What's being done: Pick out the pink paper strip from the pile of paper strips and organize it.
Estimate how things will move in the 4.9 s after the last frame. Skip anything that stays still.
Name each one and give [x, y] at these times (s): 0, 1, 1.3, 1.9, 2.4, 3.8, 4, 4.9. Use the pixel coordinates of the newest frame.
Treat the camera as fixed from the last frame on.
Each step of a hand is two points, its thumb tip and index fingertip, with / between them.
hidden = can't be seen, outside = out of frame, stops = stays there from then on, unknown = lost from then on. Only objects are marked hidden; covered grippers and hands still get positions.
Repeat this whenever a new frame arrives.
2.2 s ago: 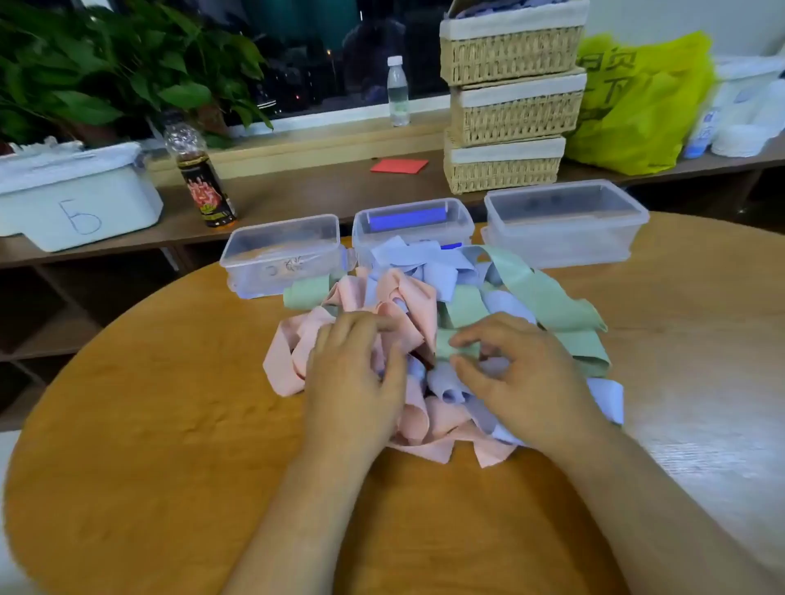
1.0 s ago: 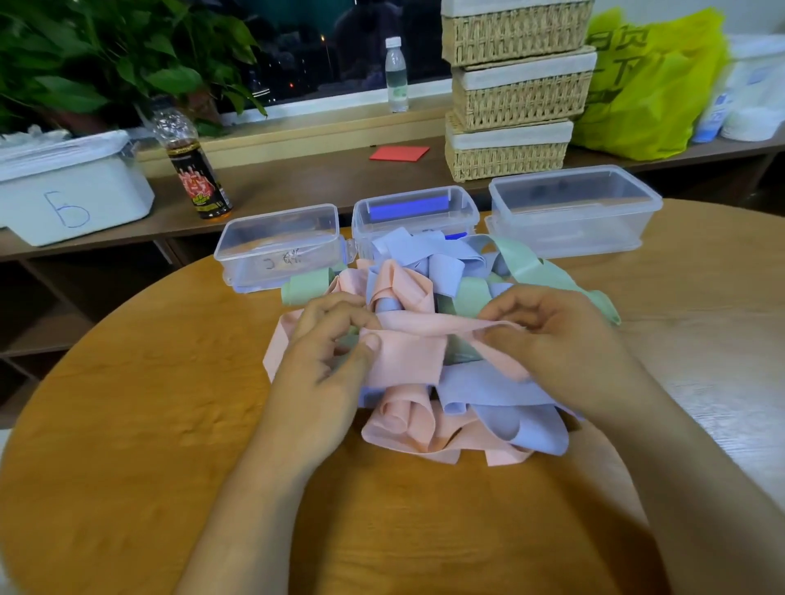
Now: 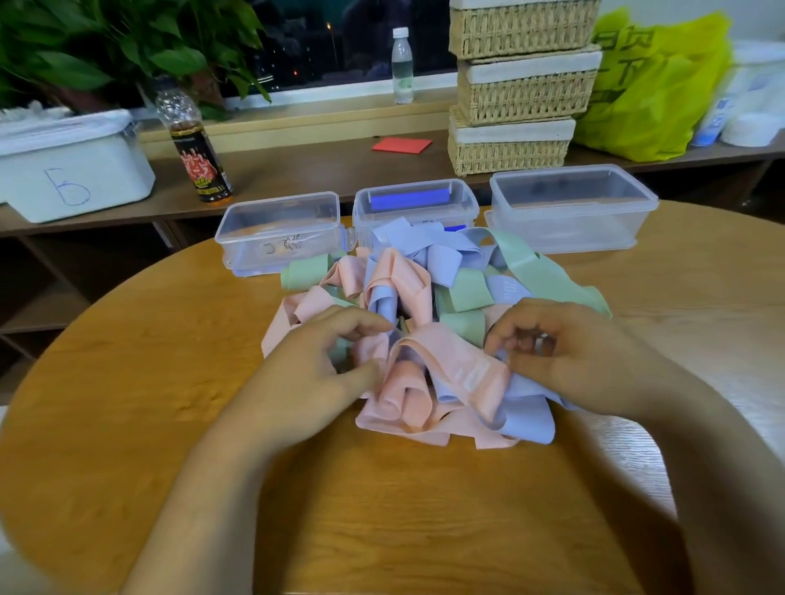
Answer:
pink paper strip: [451, 362] [459, 341] [452, 356] [569, 381] [582, 390] [774, 447] [747, 374] outside
pink paper strip: [402, 280] [402, 280] [459, 253] [574, 345] [618, 356] outside [728, 322] outside
left hand: [378, 361]/[390, 328] [419, 316]/[457, 289] [437, 220]/[423, 239] [541, 254]/[521, 304] [569, 267]/[559, 308] [635, 366]/[616, 343] [578, 383]/[583, 382] outside/[753, 314]
right hand: [512, 356]/[490, 357] [508, 314]/[487, 270] [531, 302]/[525, 256] [589, 290]/[584, 283] [588, 280]/[580, 284] outside [730, 216]/[732, 189] outside

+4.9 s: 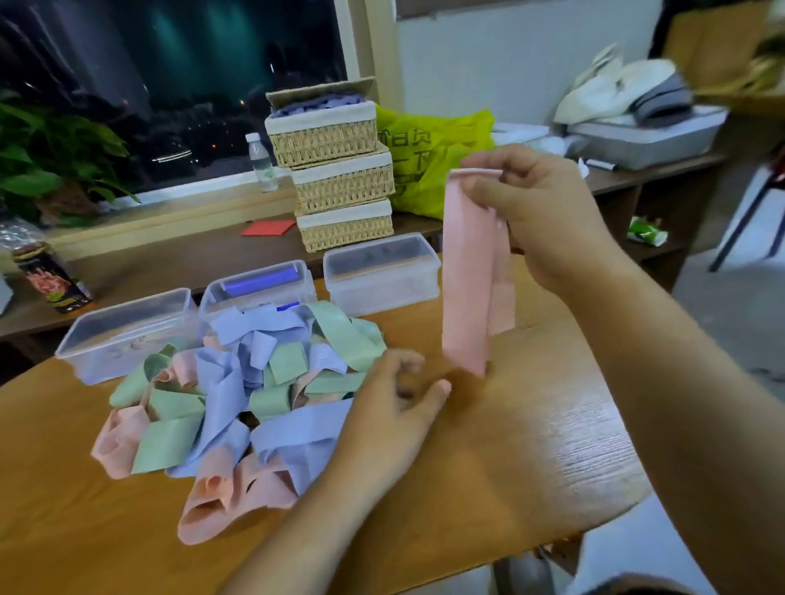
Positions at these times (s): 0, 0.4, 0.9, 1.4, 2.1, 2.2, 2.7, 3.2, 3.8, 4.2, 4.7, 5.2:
pink paper strip: [500, 282] [453, 313] [497, 337] [476, 325] [476, 311] [476, 314] [471, 310] [467, 353] [458, 332] stops
pink paper strip: [467, 272] [447, 303] [489, 333] [469, 331] [467, 351] [466, 350] [451, 338] [457, 330] [510, 259] [509, 299] [530, 389] [530, 389]
left hand: [448, 375]/[431, 356] [484, 306]/[456, 274] [508, 351]/[503, 350] [451, 363]/[448, 341] [435, 347]/[445, 339] [429, 344]/[440, 333] [430, 323]/[443, 311] [451, 359]/[424, 320] [438, 365]/[439, 345] [442, 362]/[435, 344] [438, 368]/[433, 346] [438, 367]/[429, 344]
right hand: [473, 187]/[466, 168] [462, 162]/[452, 142] [492, 241]/[487, 231] [505, 276]/[501, 261] [498, 348]/[489, 349] [493, 350]/[488, 346] [480, 351]/[470, 338] [471, 320]/[453, 306] [530, 236]/[510, 221] [524, 283]/[486, 266] [490, 302]/[475, 292] [491, 282]/[482, 285]

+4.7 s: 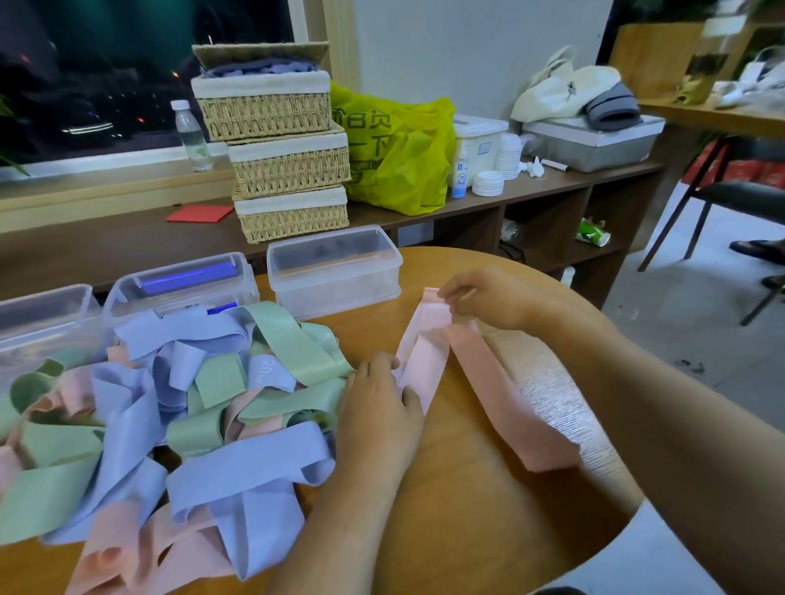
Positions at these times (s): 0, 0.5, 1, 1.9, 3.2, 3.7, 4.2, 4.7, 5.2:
pink paper strip: [505, 402] [505, 402] [505, 402] [505, 402] [433, 320] [427, 334] [424, 347] stops
pink paper strip: [137, 552] [137, 552] [137, 552] [137, 552] [137, 552] [137, 552] [137, 552] [137, 552] [95, 554]
left hand: [403, 380]/[397, 356] [402, 378]/[392, 352] [396, 377]/[393, 355] [397, 376]/[390, 363] [414, 357]/[418, 374] [415, 372]/[389, 354] [282, 461]/[262, 454] [50, 566]/[110, 511] [41, 461]/[76, 468]
right hand: [458, 305]/[441, 293] [455, 281]/[445, 284] [448, 281]/[448, 283] [448, 281]/[450, 279] [451, 268]/[442, 261] [442, 291]/[435, 277] [307, 375]/[292, 373] [189, 458]/[151, 469] [55, 542]/[64, 461]

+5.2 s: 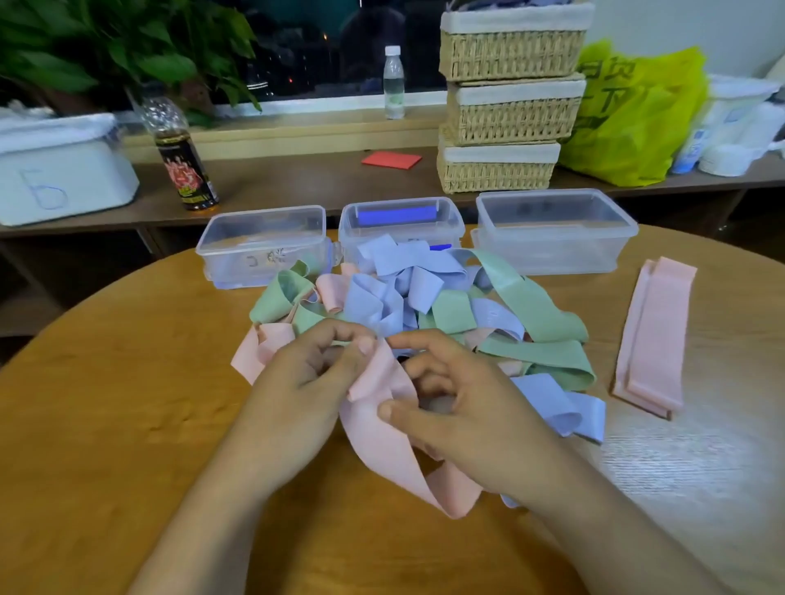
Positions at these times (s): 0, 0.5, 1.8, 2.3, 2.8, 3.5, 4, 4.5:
pink paper strip: [390, 429] [411, 435] [426, 490] [427, 481] [451, 472] [467, 478] [467, 481] [470, 486]
pink paper strip: [260, 350] [260, 350] [357, 451] [375, 447] [393, 431] [395, 430] [416, 403] [425, 410]
pink paper strip: [334, 290] [334, 290] [334, 290] [334, 290] [333, 293] [351, 328] [381, 499] [371, 518]
left hand: [370, 338]/[383, 353] [386, 347]/[414, 361] [355, 332]/[357, 343] [370, 324]/[370, 338] [311, 316]/[322, 299] [308, 247]/[319, 262] [358, 402]/[379, 376] [307, 528]/[361, 526]
right hand: [381, 408]/[385, 343] [414, 337]/[419, 376] [396, 343]/[376, 374] [393, 341]/[373, 336] [429, 324]/[414, 323] [446, 329]/[425, 341] [431, 349]/[442, 379] [438, 351]/[449, 376]

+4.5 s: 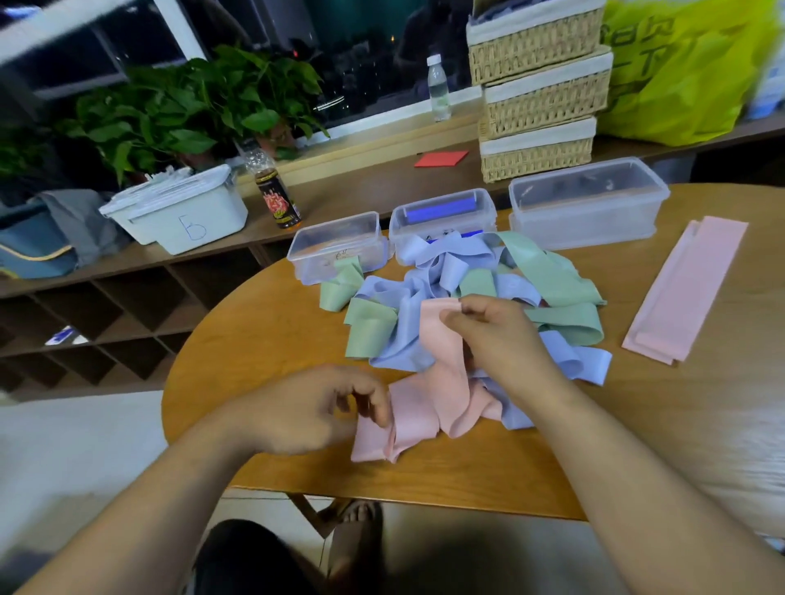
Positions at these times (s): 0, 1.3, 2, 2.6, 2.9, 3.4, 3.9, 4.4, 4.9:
pink paper strip: [472, 411] [472, 388] [700, 196] [692, 286] [689, 292] [689, 292] [689, 292] hidden hidden
pink paper strip: [446, 362] [435, 362] [694, 199] [695, 282] [698, 288] [698, 288] [698, 288] hidden hidden
pink paper strip: [395, 423] [427, 369] [685, 201] [692, 283] [697, 290] stops
pink paper strip: hidden hidden [499, 332] [499, 332] [499, 332] [499, 332] [499, 332] [487, 313] [484, 287]
left hand: [354, 425]/[386, 425] [413, 265]/[403, 224] outside/[735, 3] [737, 198]/[732, 197] [710, 224]/[710, 204] [574, 268]/[582, 266] [447, 334]/[452, 333] [463, 355]/[466, 359] [472, 333]/[448, 276]
right hand: [445, 313]/[457, 332] [447, 253]/[417, 250] [662, 290]/[645, 264] [692, 330]/[678, 311] [714, 300]/[723, 319] [662, 291]/[661, 307] [510, 319]/[497, 315] [495, 306]/[498, 313] [486, 264]/[482, 275]

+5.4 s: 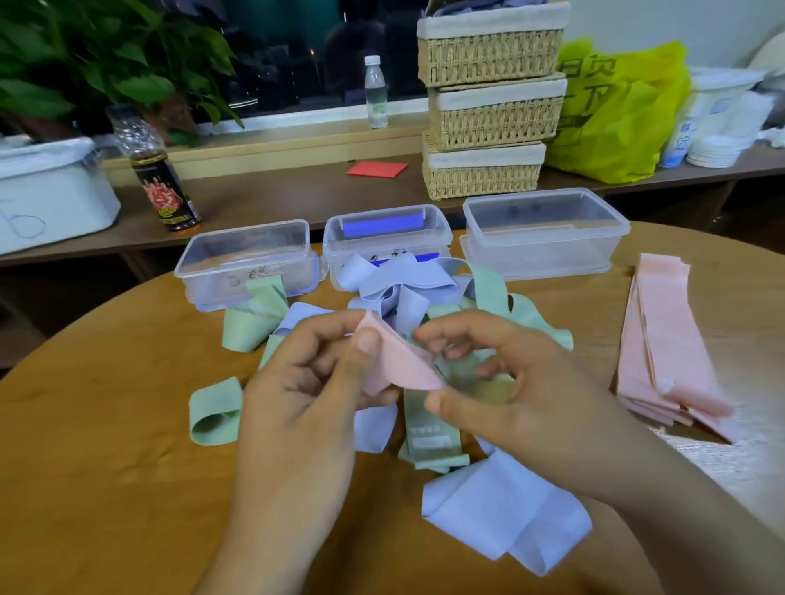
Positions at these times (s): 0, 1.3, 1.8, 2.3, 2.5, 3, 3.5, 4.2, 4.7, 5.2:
pink paper strip: [395, 358] [421, 386] [415, 390] [393, 410] [385, 419] outside outside [725, 328] [735, 333] [750, 346]
left hand: [367, 342]/[378, 328] [425, 393]/[413, 384] [419, 415]/[434, 415] [379, 326]/[393, 318] [391, 272]/[413, 263] outside outside [682, 242]/[683, 248] [663, 266]/[680, 253] [462, 360]/[460, 358]
right hand: [433, 401]/[422, 343] [462, 391]/[447, 376] [451, 412]/[454, 407] [355, 447]/[350, 393] [367, 465]/[345, 396] [742, 358]/[672, 290] outside [725, 385]/[700, 380] [775, 357]/[726, 344] [566, 398]/[532, 376]

